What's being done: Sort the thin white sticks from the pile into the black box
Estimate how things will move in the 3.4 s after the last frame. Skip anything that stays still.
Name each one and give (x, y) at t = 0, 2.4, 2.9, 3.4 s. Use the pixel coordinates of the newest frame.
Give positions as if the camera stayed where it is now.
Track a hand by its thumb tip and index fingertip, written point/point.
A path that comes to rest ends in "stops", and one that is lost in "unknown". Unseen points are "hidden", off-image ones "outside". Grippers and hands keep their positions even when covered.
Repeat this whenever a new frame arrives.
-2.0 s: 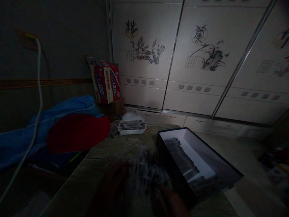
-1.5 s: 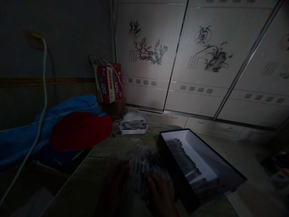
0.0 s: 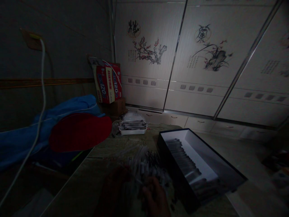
right hand: (146, 187)/(143, 188) (157, 177)/(153, 180) unknown

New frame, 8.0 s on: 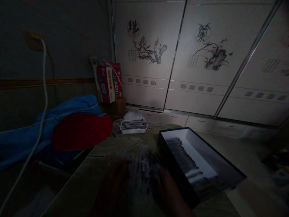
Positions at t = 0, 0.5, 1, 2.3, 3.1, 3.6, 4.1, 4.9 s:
thin translucent white stick: hidden hidden (133, 171) (136, 177) stops

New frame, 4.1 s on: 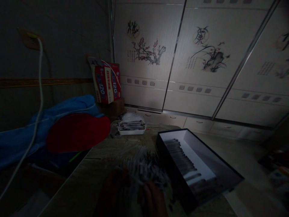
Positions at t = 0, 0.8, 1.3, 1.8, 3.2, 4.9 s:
left hand: (127, 170)/(127, 179) (126, 171)/(127, 179) (112, 166)/(113, 167) (116, 166)/(116, 161) (117, 168)/(118, 165) (117, 171)/(119, 166)
right hand: (146, 188)/(141, 189) (144, 187)/(139, 196) (149, 185)/(146, 184) (160, 175)/(156, 180) (160, 175)/(158, 170) (185, 165)/(180, 166)

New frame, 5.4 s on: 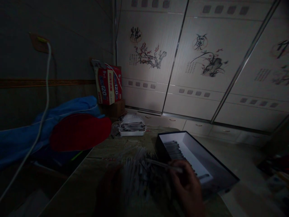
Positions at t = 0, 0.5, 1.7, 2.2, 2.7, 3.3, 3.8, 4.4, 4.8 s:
translucent pen with dark tip: (163, 165) (146, 180) hidden hidden hidden hidden hidden hidden hidden
left hand: (119, 173)/(121, 167) (138, 187)/(141, 177) unknown
right hand: (171, 170)/(172, 168) (144, 183)/(145, 183) unknown

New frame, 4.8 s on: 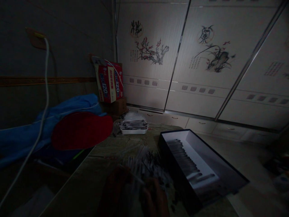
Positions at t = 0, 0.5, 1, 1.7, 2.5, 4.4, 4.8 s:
thin translucent white stick: (135, 177) (136, 178) (136, 177) (131, 172) (115, 168) hidden hidden
left hand: (130, 166)/(129, 177) (131, 168)/(129, 178) (130, 167)/(130, 178) (121, 164)/(124, 170) (108, 161)/(113, 161) (120, 170)/(121, 167) (126, 178)/(128, 171)

